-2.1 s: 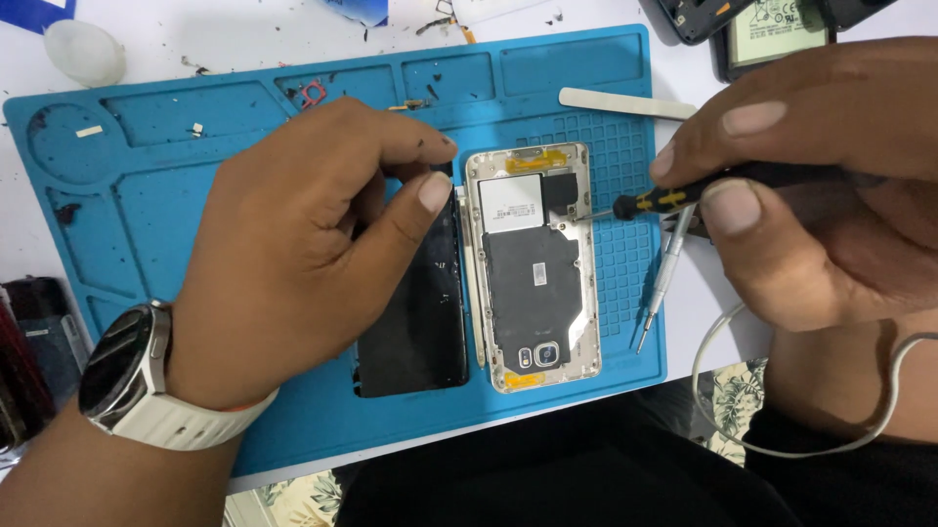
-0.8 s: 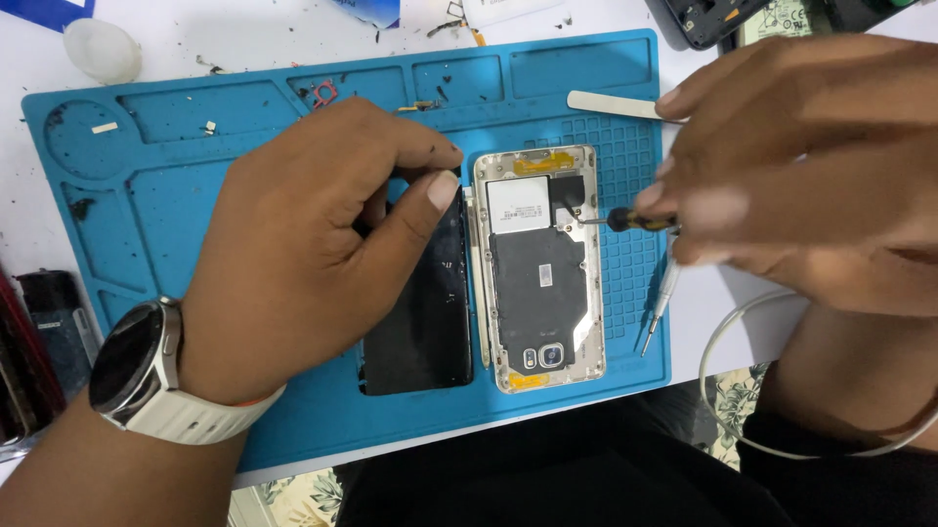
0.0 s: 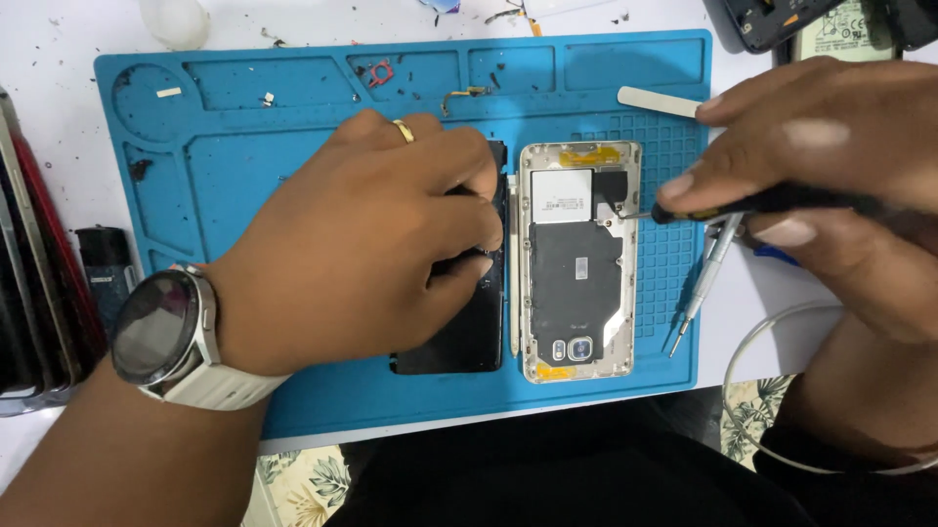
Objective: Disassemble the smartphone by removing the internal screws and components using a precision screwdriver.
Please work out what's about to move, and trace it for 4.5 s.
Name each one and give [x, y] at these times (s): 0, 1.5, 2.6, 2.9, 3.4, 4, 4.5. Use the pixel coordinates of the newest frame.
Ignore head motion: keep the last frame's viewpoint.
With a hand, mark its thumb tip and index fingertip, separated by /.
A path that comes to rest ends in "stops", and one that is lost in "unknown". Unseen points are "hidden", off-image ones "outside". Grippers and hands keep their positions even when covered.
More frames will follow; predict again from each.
black and yellow precision screwdriver: [762, 201] [722, 209] [744, 174] [749, 168] [750, 172] [750, 171] [819, 86]
left hand: [470, 243]/[460, 262] [450, 106]/[449, 151] [488, 159]/[491, 206] [494, 161]/[495, 210] [492, 161]/[495, 207] [492, 155]/[489, 209] [434, 78]/[437, 128]
right hand: [760, 212]/[685, 193] [724, 272]/[740, 214] [825, 200]/[905, 141] [824, 194]/[918, 145] [825, 193]/[908, 155] [801, 179]/[755, 146] [905, 16]/[819, 72]

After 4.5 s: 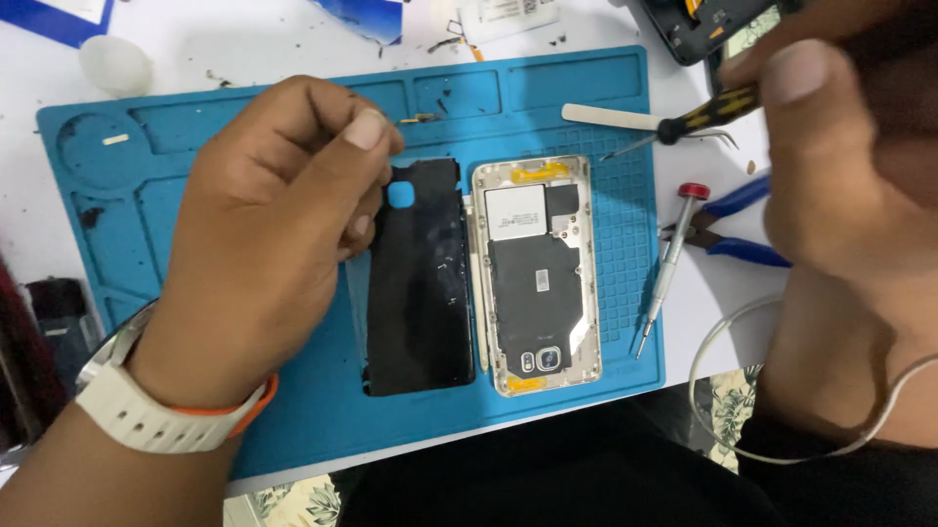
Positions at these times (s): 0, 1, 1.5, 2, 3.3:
black and yellow precision screwdriver: [737, 102] [699, 129] [695, 142] [712, 113] [726, 110]
left hand: [373, 119]/[382, 165] [376, 129]/[367, 186] [401, 154]/[387, 187] [422, 277]/[426, 276] [408, 195]/[425, 189]
right hand: [799, 40]/[738, 88] [702, 149]/[675, 98] [695, 169]/[709, 114] [713, 141]/[698, 62] [736, 134]/outside

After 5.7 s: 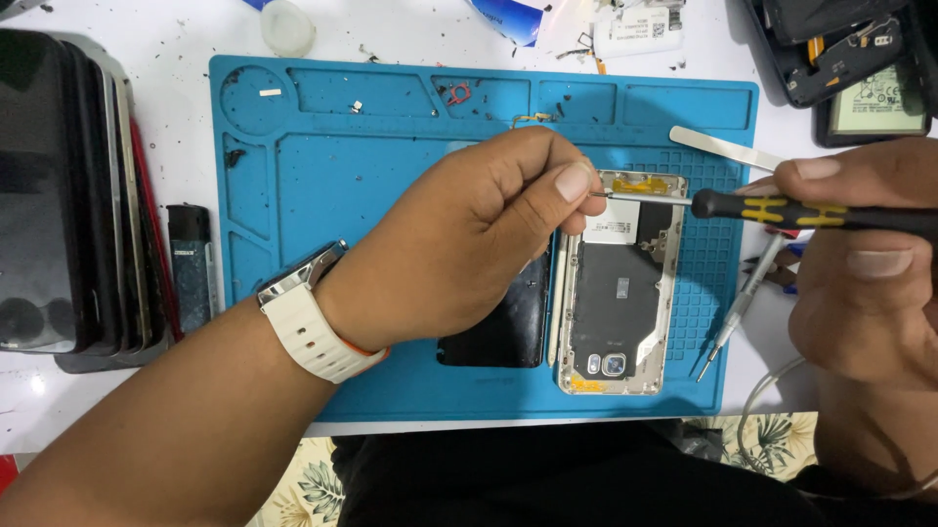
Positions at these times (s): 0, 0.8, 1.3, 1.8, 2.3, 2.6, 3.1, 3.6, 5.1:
black and yellow precision screwdriver: [806, 215] [801, 229] [797, 229] [792, 240] [725, 264] [715, 264] [682, 286] [703, 264] [674, 279]
left hand: [579, 175]/[585, 221] [581, 184]/[590, 219] [579, 184]/[577, 224] [575, 173]/[588, 200] [527, 120]/[541, 151] [515, 109]/[534, 144] [507, 108]/[526, 127] [556, 244]/[543, 199] [536, 256]/[520, 265]
right hand: [845, 218]/[808, 163] [849, 248]/[780, 193] [825, 244]/[791, 181] [835, 268]/[801, 190] [730, 296]/[749, 223] [717, 301]/[759, 228] [656, 332]/[695, 283] [701, 293]/[663, 216] [699, 326]/[713, 282]

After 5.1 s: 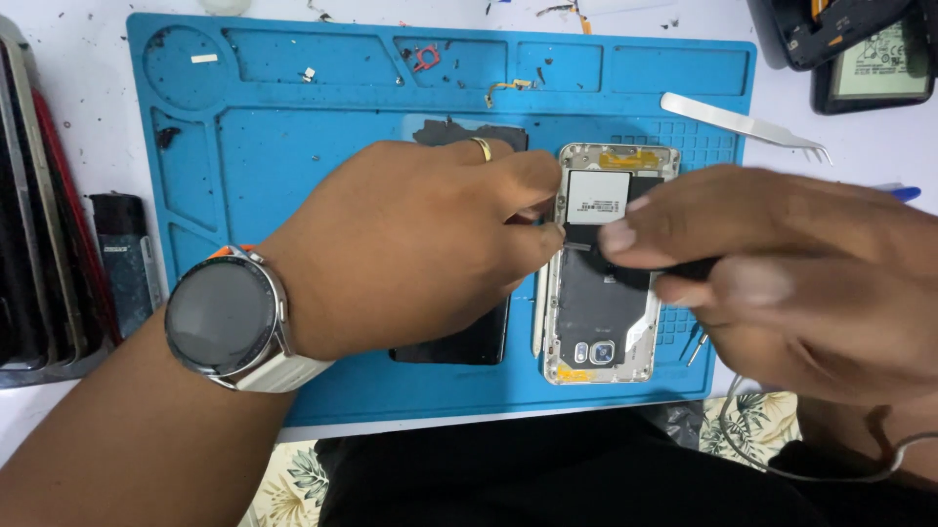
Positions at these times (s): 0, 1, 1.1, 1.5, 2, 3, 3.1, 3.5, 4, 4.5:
black and yellow precision screwdriver: [667, 263] [770, 118] [721, 155] [713, 155] [806, 152] outside outside outside [899, 313] [848, 251]
gold smartphone with back removed: [610, 263] [610, 263] [610, 262] [613, 288] [802, 104] [829, 91] [830, 141] [821, 168] [833, 121] [916, 17]
slim gold stylus pen: [542, 285] [542, 285] [542, 285] [542, 285] [538, 264] [641, 225] [621, 170] [591, 181] [615, 295] [626, 250]
left hand: [515, 238]/[498, 249] [544, 299]/[506, 247] [544, 298]/[504, 253] [537, 288]/[507, 255] [512, 256]/[506, 237] [571, 229]/[545, 241] [529, 221]/[532, 184] [539, 258]/[465, 161] unknown
right hand: [693, 313]/[715, 268] [733, 138]/[759, 158] [689, 176]/[713, 157] [660, 206]/[695, 149] outside/[909, 185] [892, 132]/outside [936, 136]/[888, 93] [907, 191]/[881, 122] [862, 185]/[903, 120] [883, 112]/[906, 52]

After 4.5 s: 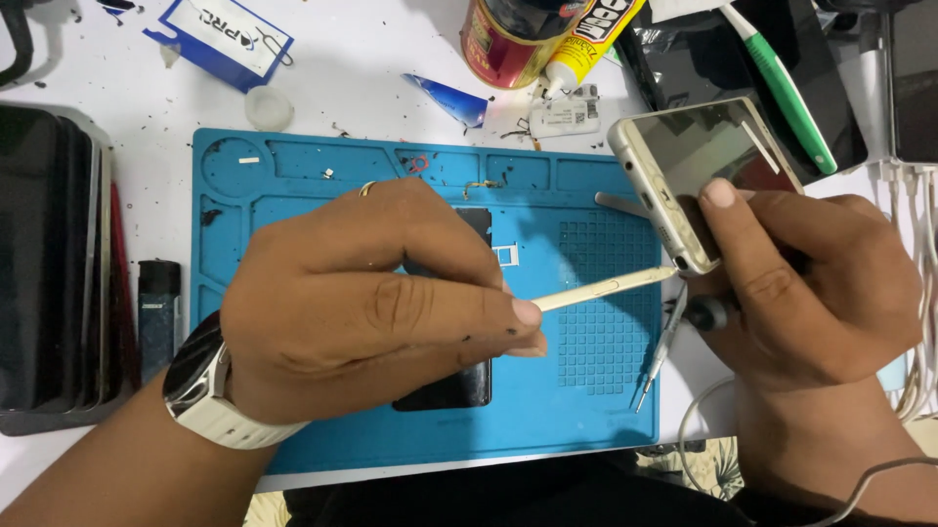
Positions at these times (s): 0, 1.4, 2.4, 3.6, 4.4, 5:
black and yellow precision screwdriver: [708, 312] [643, 335] [593, 341] [600, 352] [828, 219] [807, 181]
gold smartphone with back removed: [703, 179] [651, 198] [621, 204] [621, 200] [588, 174] [660, 219]
slim gold stylus pen: [542, 305] [577, 310] hidden hidden hidden hidden
left hand: [533, 341]/[529, 314] [567, 332]/[548, 279] [554, 291]/[559, 304] [557, 308]/[567, 319] [498, 214]/[526, 166] [515, 239]/[575, 231]
right hand: [713, 224]/[717, 191] [634, 300]/[627, 232] [619, 257]/[598, 231] [631, 264]/[602, 238] [723, 161]/[793, 113] [705, 209]/[722, 121]

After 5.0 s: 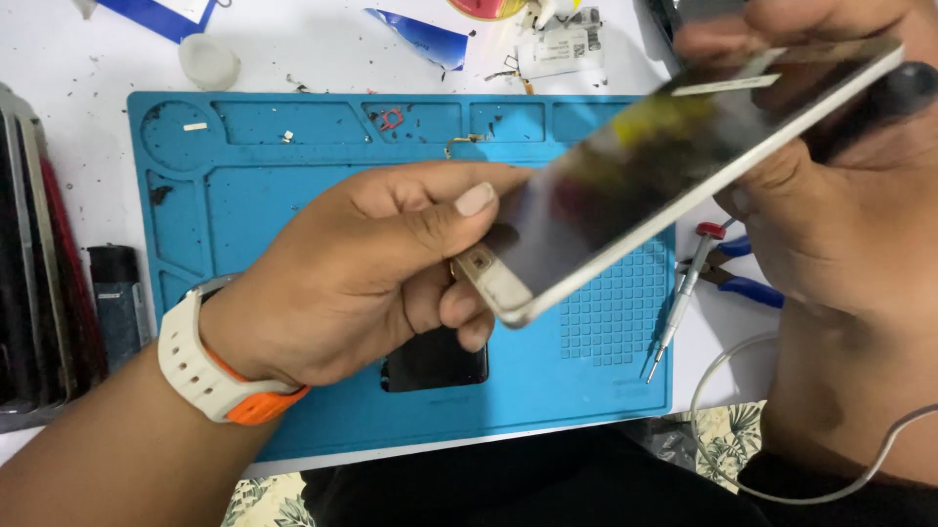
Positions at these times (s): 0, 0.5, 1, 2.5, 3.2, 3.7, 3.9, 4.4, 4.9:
black and yellow precision screwdriver: [872, 105] [768, 147] [708, 172] hidden [774, 245] [760, 276] [744, 275] [732, 271] [738, 257]
gold smartphone with back removed: [674, 168] [717, 132] [615, 260] [582, 270] stops
left hand: [489, 204]/[570, 188] [449, 164]/[509, 205] [469, 273]/[436, 278] [492, 220]/[491, 284] [490, 220]/[487, 288] [499, 226]/[518, 270] [503, 227]/[521, 272] [502, 228]/[523, 272] [489, 220]/[537, 261]
right hand: [733, 151]/[757, 34] [829, 94]/[799, 112] [613, 179]/[623, 135] [714, 178]/[677, 133] [773, 250]/[761, 210] [787, 268]/[774, 255] [802, 318]/[766, 256] [783, 295]/[745, 225] [785, 227]/[741, 218]

